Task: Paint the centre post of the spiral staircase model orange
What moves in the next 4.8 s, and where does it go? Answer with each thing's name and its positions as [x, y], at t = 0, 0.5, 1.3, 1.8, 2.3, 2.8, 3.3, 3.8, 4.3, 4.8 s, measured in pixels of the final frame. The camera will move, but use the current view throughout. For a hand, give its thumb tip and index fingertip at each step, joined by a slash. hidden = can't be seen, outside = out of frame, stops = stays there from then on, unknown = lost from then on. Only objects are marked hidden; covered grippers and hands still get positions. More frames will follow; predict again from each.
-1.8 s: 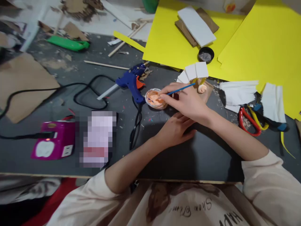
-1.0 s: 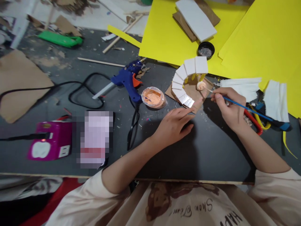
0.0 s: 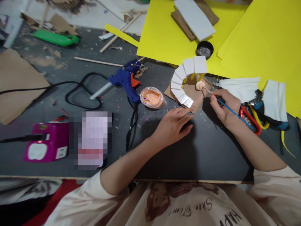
thin blue paintbrush: [228, 107] [231, 107] [216, 102] [186, 91] [237, 103] [232, 105] [231, 107] [234, 106] stops
right hand: [212, 98]/[207, 96] [213, 96]/[209, 97] [193, 101]/[190, 101] [166, 96]/[157, 98] [218, 94]/[216, 92] [214, 95]/[210, 96] [214, 97]/[210, 96] [217, 96]/[213, 95] [214, 97]/[210, 97] [217, 98]/[211, 95]

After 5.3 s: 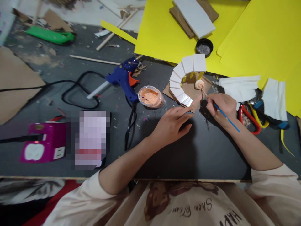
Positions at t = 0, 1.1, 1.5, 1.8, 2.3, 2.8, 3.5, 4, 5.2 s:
thin blue paintbrush: [221, 111] [224, 111] [225, 110] [225, 110] [235, 108] [231, 104] [228, 109] [224, 110] [217, 103]
right hand: [210, 99]/[205, 100] [210, 100]/[205, 98] [211, 99]/[206, 98] [212, 100]/[207, 98] [217, 95]/[212, 95] [216, 96]/[211, 96] [212, 99]/[207, 98] [210, 100]/[205, 100] [198, 98]/[195, 98]

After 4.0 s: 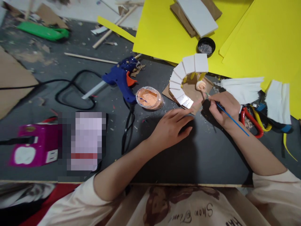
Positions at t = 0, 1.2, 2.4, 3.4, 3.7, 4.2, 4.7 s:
thin blue paintbrush: [226, 113] [220, 106] [222, 116] [218, 118] [217, 117] [219, 117] [220, 115]
right hand: [211, 102]/[206, 102] [199, 101]/[196, 100] [207, 103]/[202, 101] [204, 102]/[199, 104] [205, 102]/[200, 102] [204, 102]/[201, 103] [206, 101]/[201, 99]

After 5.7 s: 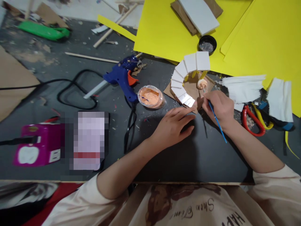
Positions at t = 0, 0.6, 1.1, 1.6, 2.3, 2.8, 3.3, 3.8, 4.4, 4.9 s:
thin blue paintbrush: [215, 116] [220, 118] [228, 116] [229, 110] [237, 106] [237, 106] [233, 106] [232, 107] [231, 108] [227, 111]
right hand: [207, 98]/[202, 99] [207, 100]/[204, 102] [210, 100]/[205, 104] [214, 96]/[211, 95] [219, 92]/[216, 93] [219, 92]/[217, 93] [216, 94]/[213, 94] [216, 95]/[212, 97] [215, 95]/[209, 96] [211, 97]/[206, 98]

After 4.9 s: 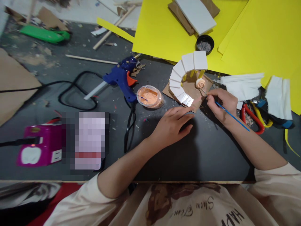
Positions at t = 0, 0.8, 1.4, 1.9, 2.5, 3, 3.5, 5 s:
thin blue paintbrush: [225, 110] [219, 115] [229, 108] [229, 109] [231, 107] [233, 103] [233, 104] [228, 108]
right hand: [210, 96]/[205, 97] [207, 98]/[202, 99] [213, 95]/[210, 95] [212, 95]/[210, 96] [214, 92]/[212, 93] [214, 91]/[213, 92] [216, 91]/[214, 91] [213, 97]/[212, 98]

